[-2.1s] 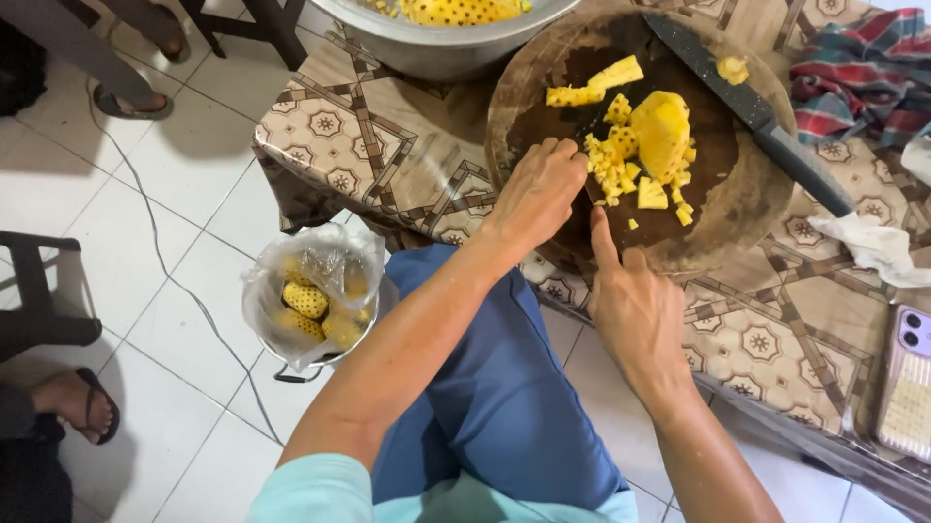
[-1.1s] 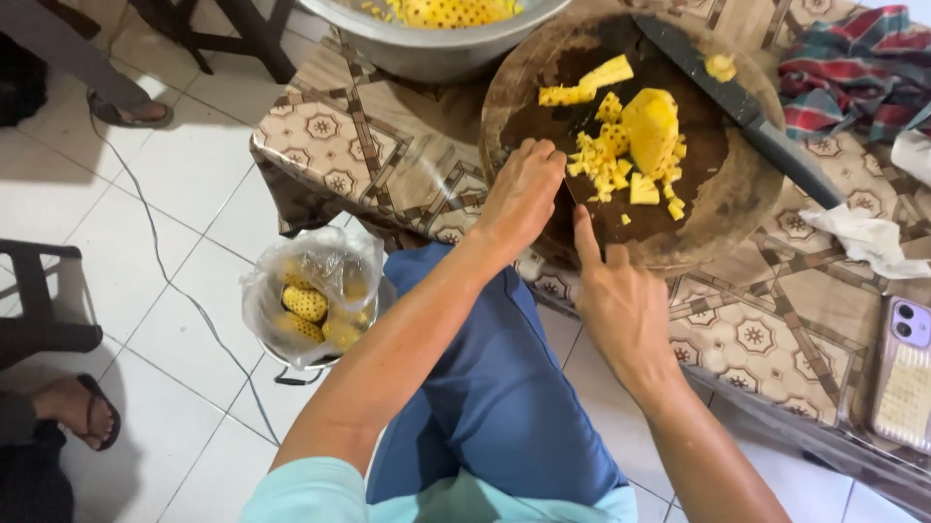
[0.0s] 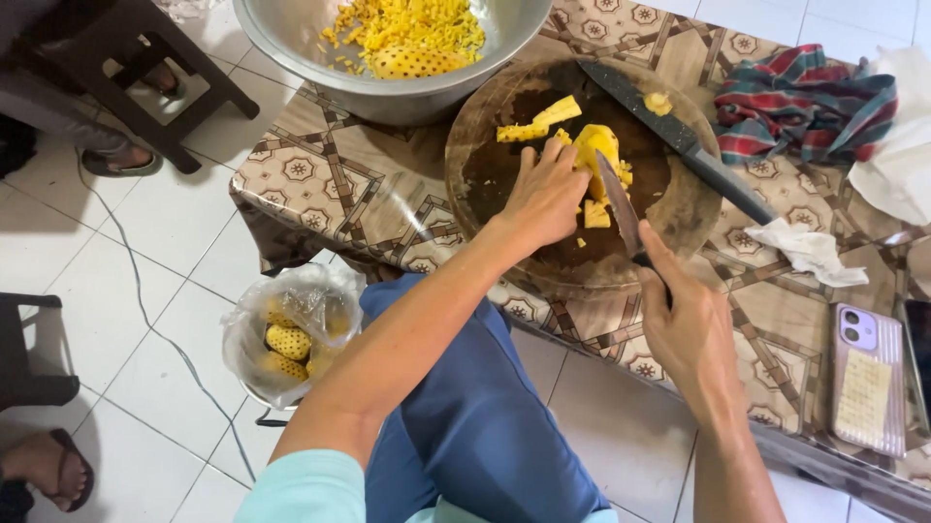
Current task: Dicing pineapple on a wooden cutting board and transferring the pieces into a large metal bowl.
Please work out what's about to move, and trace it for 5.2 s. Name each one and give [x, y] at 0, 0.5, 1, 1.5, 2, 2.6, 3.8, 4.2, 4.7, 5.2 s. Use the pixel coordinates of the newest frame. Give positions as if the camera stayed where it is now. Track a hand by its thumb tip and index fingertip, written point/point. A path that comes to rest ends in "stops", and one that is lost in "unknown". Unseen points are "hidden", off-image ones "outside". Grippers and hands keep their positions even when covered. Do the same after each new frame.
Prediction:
small dark-handled knife: [626, 221] [625, 222] [551, 228] [533, 226] [520, 213] [520, 216] [636, 231] [642, 232] [538, 225] hidden
thin pineapple strip: hidden hidden hidden hidden hidden hidden hidden [578, 187] [508, 157] [540, 170]
left hand: [563, 207]/[580, 187] [570, 215]/[577, 210] [504, 205]/[504, 209] [502, 182]/[504, 178] [498, 186]/[498, 192] [490, 204]/[496, 195] [557, 208]/[577, 199] [575, 212]/[569, 195] [511, 134]/[506, 132] [522, 186]/[525, 171]
right hand: [654, 283]/[642, 232] [652, 287]/[645, 243] [577, 288]/[564, 246] [561, 275]/[546, 236] [554, 270]/[533, 226] [551, 275]/[535, 231] [669, 302]/[662, 241] [660, 302]/[662, 245] [574, 294]/[550, 234] [592, 241]/[596, 188]

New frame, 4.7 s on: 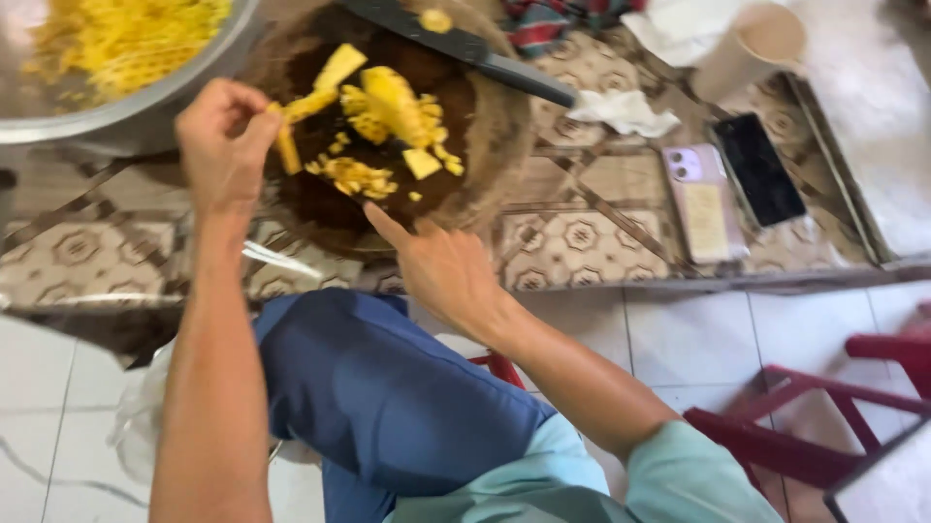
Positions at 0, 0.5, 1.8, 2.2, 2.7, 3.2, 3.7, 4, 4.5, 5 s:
thin pineapple strip: [285, 141] [339, 138] [337, 137] hidden hidden hidden hidden hidden hidden hidden
left hand: [274, 114]/[266, 114] [331, 162]/[322, 145] [335, 177]/[341, 161] [356, 190]/[354, 173] [374, 192]/[361, 178] [373, 190]/[361, 164] [373, 201]/[355, 163] [361, 200]/[348, 178] [367, 195]/[347, 173] [362, 203]/[349, 185]
right hand: [424, 252]/[371, 203] [415, 193]/[377, 140] [417, 238]/[374, 200] [428, 243]/[380, 205] [416, 243]/[375, 204] [417, 244]/[373, 205] [419, 249]/[370, 206] [418, 245]/[370, 208] [411, 254]/[361, 217] [419, 263]/[360, 217]

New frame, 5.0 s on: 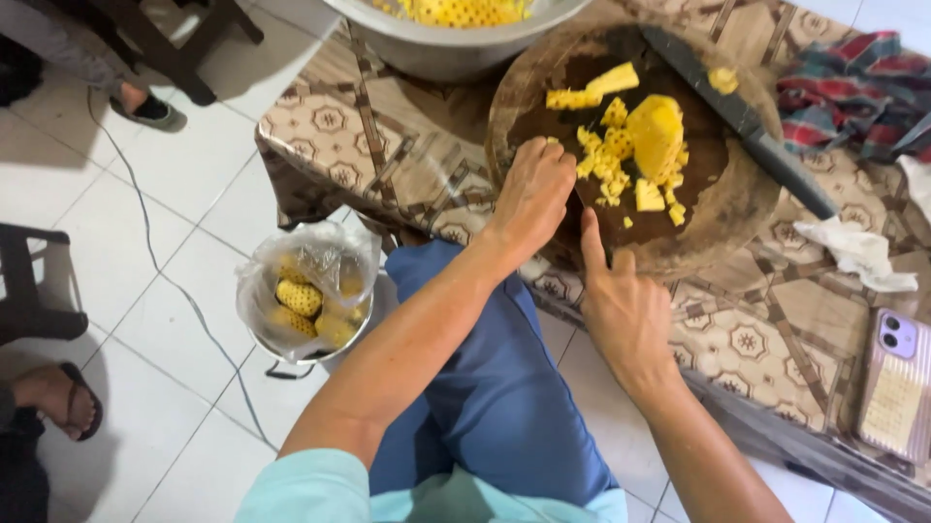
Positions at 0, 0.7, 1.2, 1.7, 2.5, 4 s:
left hand: [560, 201]/[565, 181] [545, 201]/[553, 175] [552, 178]/[555, 191] [547, 185]/[555, 176] [549, 182]/[553, 190] [536, 198]/[545, 175]
right hand: [610, 281]/[588, 215] [606, 261]/[586, 201] [611, 269]/[595, 209] [615, 266]/[597, 206] [600, 267]/[588, 204] [598, 253]/[580, 206]

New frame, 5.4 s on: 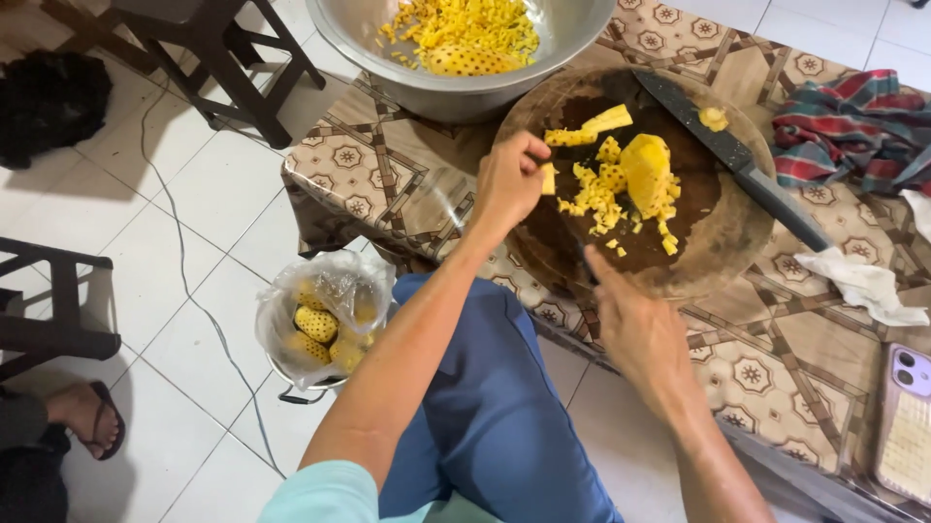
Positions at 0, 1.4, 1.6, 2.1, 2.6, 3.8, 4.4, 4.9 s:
small dark-handled knife: [579, 241] [573, 215] [578, 230] [575, 238] [573, 231] [579, 223] [568, 225] [598, 229]
pale rectangular pineapple chunk: [545, 179] [556, 190] [559, 196] [559, 206] hidden hidden hidden hidden
left hand: [543, 179]/[553, 161] [531, 212]/[545, 205] [531, 213]/[544, 206] [536, 221]/[543, 217] [540, 228]/[547, 219] [537, 225]/[546, 207] [537, 228]/[544, 206] [565, 217]/[564, 200]
right hand: [603, 294]/[582, 252] [607, 275]/[584, 236] [609, 292]/[590, 243] [606, 301]/[587, 249] [602, 290]/[583, 244] [603, 286]/[588, 236] [598, 285]/[582, 240] [617, 280]/[606, 232]

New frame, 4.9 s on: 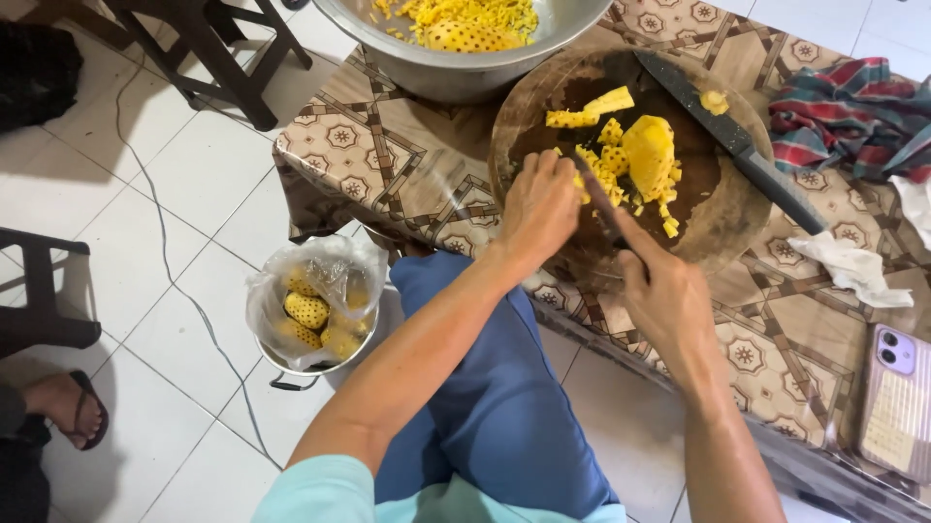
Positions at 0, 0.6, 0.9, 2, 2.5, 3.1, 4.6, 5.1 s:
small dark-handled knife: [605, 211] [631, 208] [606, 217] [603, 225] [595, 222] [605, 225] [596, 208] [592, 201]
right hand: [624, 262]/[613, 213] [658, 270]/[645, 230] [635, 280]/[624, 228] [638, 289]/[622, 245] [629, 283]/[614, 234] [640, 297]/[623, 251] [621, 273]/[607, 225] [613, 262]/[598, 212]

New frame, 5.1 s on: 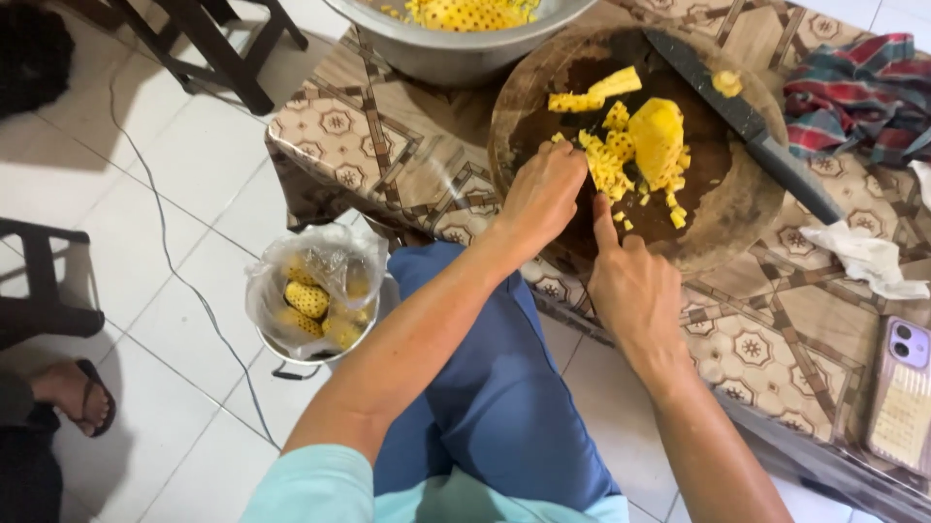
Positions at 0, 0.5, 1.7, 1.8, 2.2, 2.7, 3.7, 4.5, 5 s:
small dark-handled knife: [595, 190] [593, 202] [598, 208] [603, 210] [607, 230] [607, 221] [582, 186] [612, 185] [598, 196]
long spotted pineapple strip: [575, 103] [575, 103] [575, 103] [575, 103] [575, 103] [575, 103] [583, 106] [565, 159] [579, 169]
left hand: [559, 199]/[571, 173] [551, 195]/[562, 184] [564, 188]/[570, 190] [571, 185]/[575, 185] [574, 196]/[583, 187] [566, 192]/[580, 184] [579, 113]/[570, 105] [557, 173]/[551, 164] [569, 173]/[568, 168]
right hand: [617, 255]/[601, 202] [627, 275]/[606, 222] [627, 274]/[609, 228] [632, 278]/[616, 229] [630, 275]/[611, 227] [636, 285]/[618, 237] [604, 246]/[591, 206] [638, 244]/[628, 203] [625, 272]/[610, 216]

